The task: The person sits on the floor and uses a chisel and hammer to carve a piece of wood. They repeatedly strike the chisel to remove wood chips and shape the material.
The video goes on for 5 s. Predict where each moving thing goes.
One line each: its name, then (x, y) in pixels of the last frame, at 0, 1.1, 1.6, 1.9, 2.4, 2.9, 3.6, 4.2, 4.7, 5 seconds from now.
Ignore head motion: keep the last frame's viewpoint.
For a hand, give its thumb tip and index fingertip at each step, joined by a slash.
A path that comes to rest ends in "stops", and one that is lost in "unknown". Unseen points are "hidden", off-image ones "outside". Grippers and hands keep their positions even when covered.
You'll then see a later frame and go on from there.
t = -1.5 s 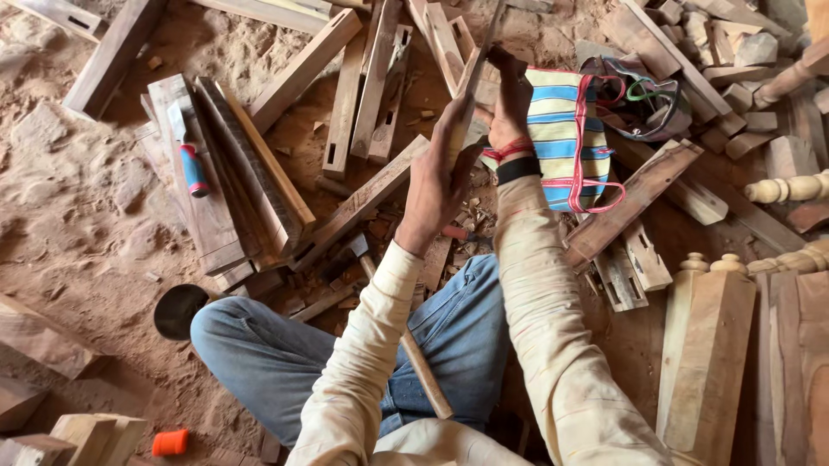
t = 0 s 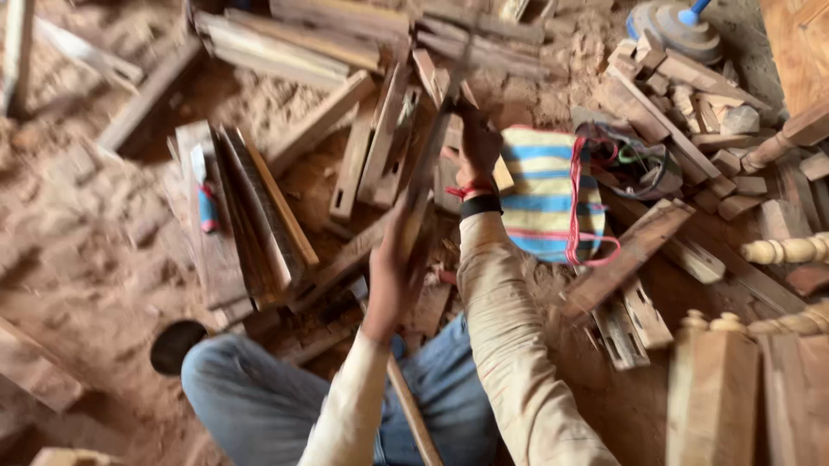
hand saw with wooden handle: (438, 129) (453, 142) (452, 141) (448, 160) (448, 158) (449, 143) (435, 144) (458, 115) (439, 182) (465, 93)
squared wooden beam with saw cuts: (453, 162) (467, 125) (468, 129) (474, 129) (477, 124) (474, 117) (467, 122) (475, 126) stops
left hand: (427, 240)/(409, 199) (445, 259)/(418, 205) (445, 265)/(419, 217) (448, 267)/(420, 216) (452, 262)/(423, 209) (452, 257)/(421, 199) (435, 269)/(410, 217) (445, 243)/(425, 185) (418, 300)/(406, 245) (455, 198)/(442, 142)
right hand: (462, 106)/(460, 105) (502, 63)/(495, 60) (501, 67)/(499, 63) (495, 109)/(484, 89) (493, 124)/(468, 112) (510, 52)/(496, 68) (517, 74)/(492, 62) (500, 66)/(485, 72) (500, 46)/(490, 53) (503, 47)/(488, 62)

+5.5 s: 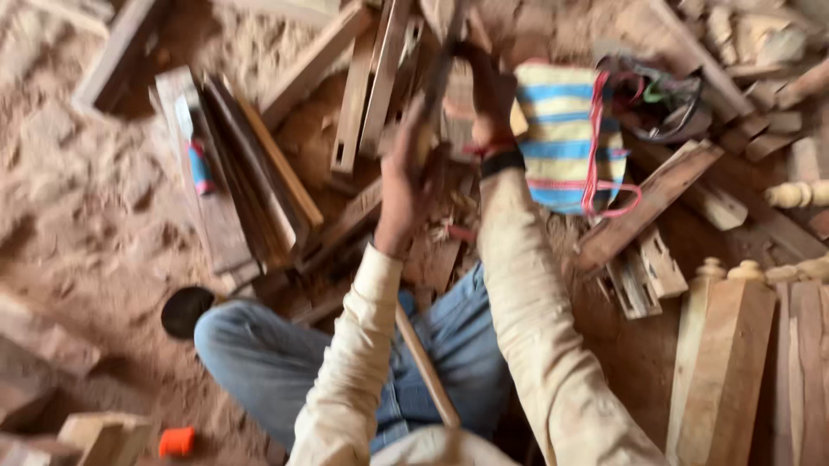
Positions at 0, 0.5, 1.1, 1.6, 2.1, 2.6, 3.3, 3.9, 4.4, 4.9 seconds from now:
hand saw with wooden handle: (447, 52) (452, 222) (456, 205) (492, 80) (440, 199) (432, 202) (463, 202) (421, 83) (510, 93) (490, 162)
squared wooden beam with saw cuts: (460, 104) (492, 91) (498, 83) (500, 89) (484, 95) (484, 95) (490, 94) (442, 87) (491, 98) (501, 93)
left hand: (440, 151)/(425, 93) (435, 331)/(424, 281) (436, 287)/(428, 237) (478, 176)/(473, 121) (412, 299)/(405, 249) (410, 308)/(395, 260) (441, 297)/(429, 250) (428, 175)/(403, 123) (494, 174)/(487, 122) (460, 267)/(457, 220)
right hand: (473, 50)/(462, 49) (529, 23)/(528, 33) (543, 7)/(530, 20) (535, 18)/(524, 33) (517, 29)/(507, 31) (508, 44)/(499, 42) (531, 39)/(515, 43) (438, 60)/(438, 66) (542, 51)/(531, 55) (558, 38)/(531, 50)

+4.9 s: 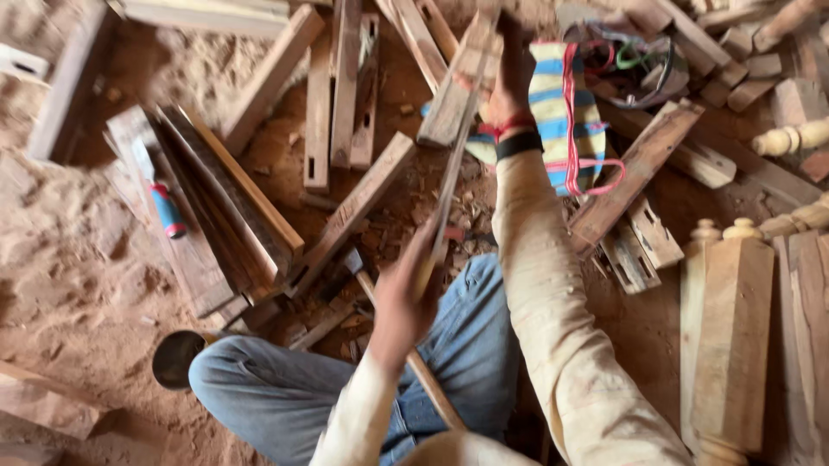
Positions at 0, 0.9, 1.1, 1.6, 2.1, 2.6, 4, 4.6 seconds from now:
hand saw with wooden handle: (455, 162) (502, 48) (438, 217) (490, 117) (514, 30) (479, 86) (476, 78) (481, 89)
left hand: (441, 269)/(429, 225) (483, 151)/(482, 80) (416, 328)/(402, 284) (462, 218)/(462, 167) (499, 111)/(488, 44) (470, 187)/(461, 122) (447, 144)/(448, 127) (464, 198)/(457, 140)
right hand: (510, 21)/(487, 36) (519, 13)/(508, 20) (517, 11)/(500, 21) (533, 12)/(516, 24) (518, 11)/(505, 17) (509, 16)/(500, 22) (516, 3)/(496, 5) (509, 5)/(494, 12)

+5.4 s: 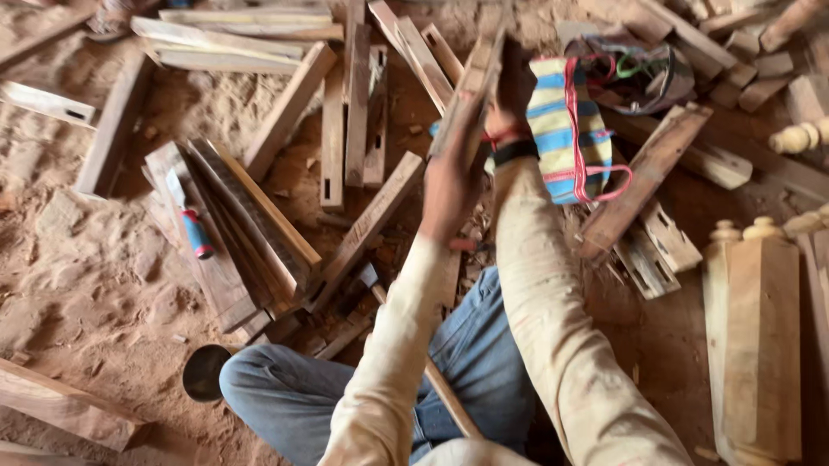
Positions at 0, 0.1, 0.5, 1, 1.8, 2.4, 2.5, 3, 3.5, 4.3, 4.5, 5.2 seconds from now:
hand saw with wooden handle: (490, 78) (462, 187) (491, 73) (474, 169) (500, 51) (471, 111) (493, 55) (467, 139) (427, 266) (397, 341) (338, 347) (318, 257)
squared wooden beam with saw cuts: (470, 97) (468, 95) (466, 101) (468, 96) (467, 101) (461, 104) (467, 96) (458, 103) (461, 96) (472, 84) (505, 101) (533, 139)
left hand: (485, 152)/(472, 102) (455, 267)/(447, 215) (484, 153)/(471, 107) (458, 312)/(446, 263) (488, 141)/(479, 86) (459, 209)/(453, 157) (479, 143)/(468, 87) (454, 242)/(445, 191) (422, 380)/(400, 337) (386, 418)/(370, 377) (347, 426)/(315, 398) (343, 406)/(314, 385)
right hand: (517, 35)/(498, 41) (513, 33)/(498, 41) (500, 41)/(502, 36) (507, 30)/(511, 30) (509, 36)/(497, 43) (504, 41)/(490, 37) (503, 40)/(492, 31) (498, 43)/(482, 48) (505, 24)/(497, 21) (495, 35)/(514, 31) (485, 80)/(564, 86) (513, 94)/(553, 59)

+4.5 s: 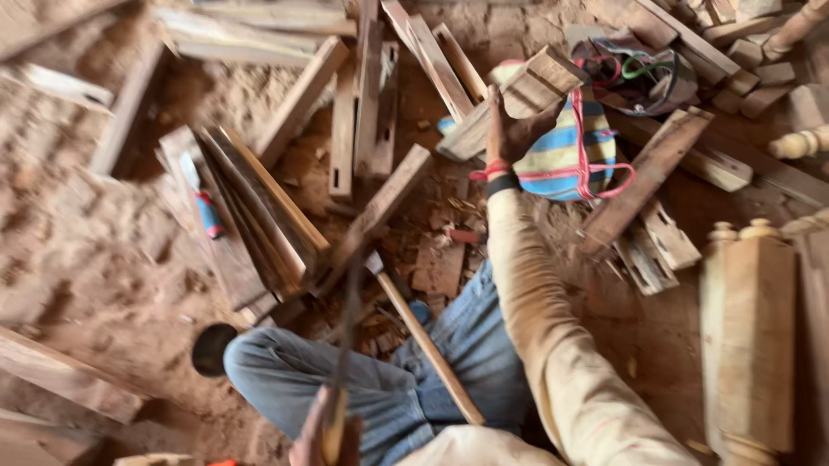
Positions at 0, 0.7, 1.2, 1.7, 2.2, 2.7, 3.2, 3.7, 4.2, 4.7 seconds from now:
hand saw with wooden handle: (347, 330) (331, 244) (345, 267) (373, 277) (390, 233) (389, 284) (390, 252) (392, 256) (387, 270) (397, 188)
squared wooden beam with saw cuts: (512, 104) (537, 141) (480, 218) (489, 227) (497, 234) (510, 238) (511, 227) (503, 237) (504, 238) (499, 234)
left hand: (355, 404)/(325, 376) (352, 385)/(326, 363) (363, 387)/(334, 360) (375, 352)/(357, 316) (388, 293)/(377, 257) (370, 369)/(360, 322) (391, 354)/(378, 312) (393, 330)/(379, 290) (386, 349)/(373, 311) (407, 236)/(390, 201)
right hand: (494, 83)/(568, 91) (519, 98)/(559, 66) (417, 210)/(416, 178) (416, 215)/(413, 180) (420, 217)/(407, 198) (432, 218)/(434, 199) (431, 211)/(433, 183) (420, 214)/(427, 199) (429, 205)/(428, 203) (422, 202)/(421, 201)

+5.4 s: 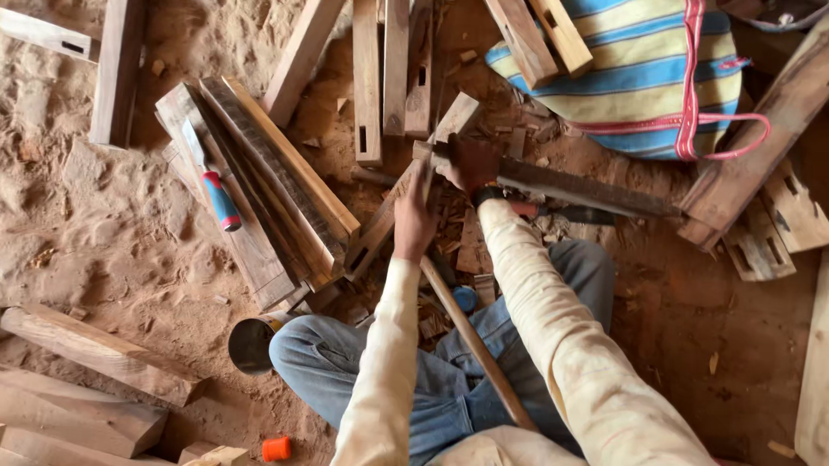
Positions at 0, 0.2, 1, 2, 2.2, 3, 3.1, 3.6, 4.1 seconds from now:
hand saw with wooden handle: (431, 136) (405, 283) (400, 304) (435, 130) (421, 188) (410, 247) (401, 277) (424, 162) (419, 183)
left hand: (439, 191)/(428, 152) (404, 362)/(388, 320) (400, 403)/(379, 362) (443, 195)/(424, 159) (425, 240)/(414, 204) (410, 320)/(392, 287) (397, 385)/(379, 347) (429, 213)/(416, 171) (421, 243)/(408, 207)

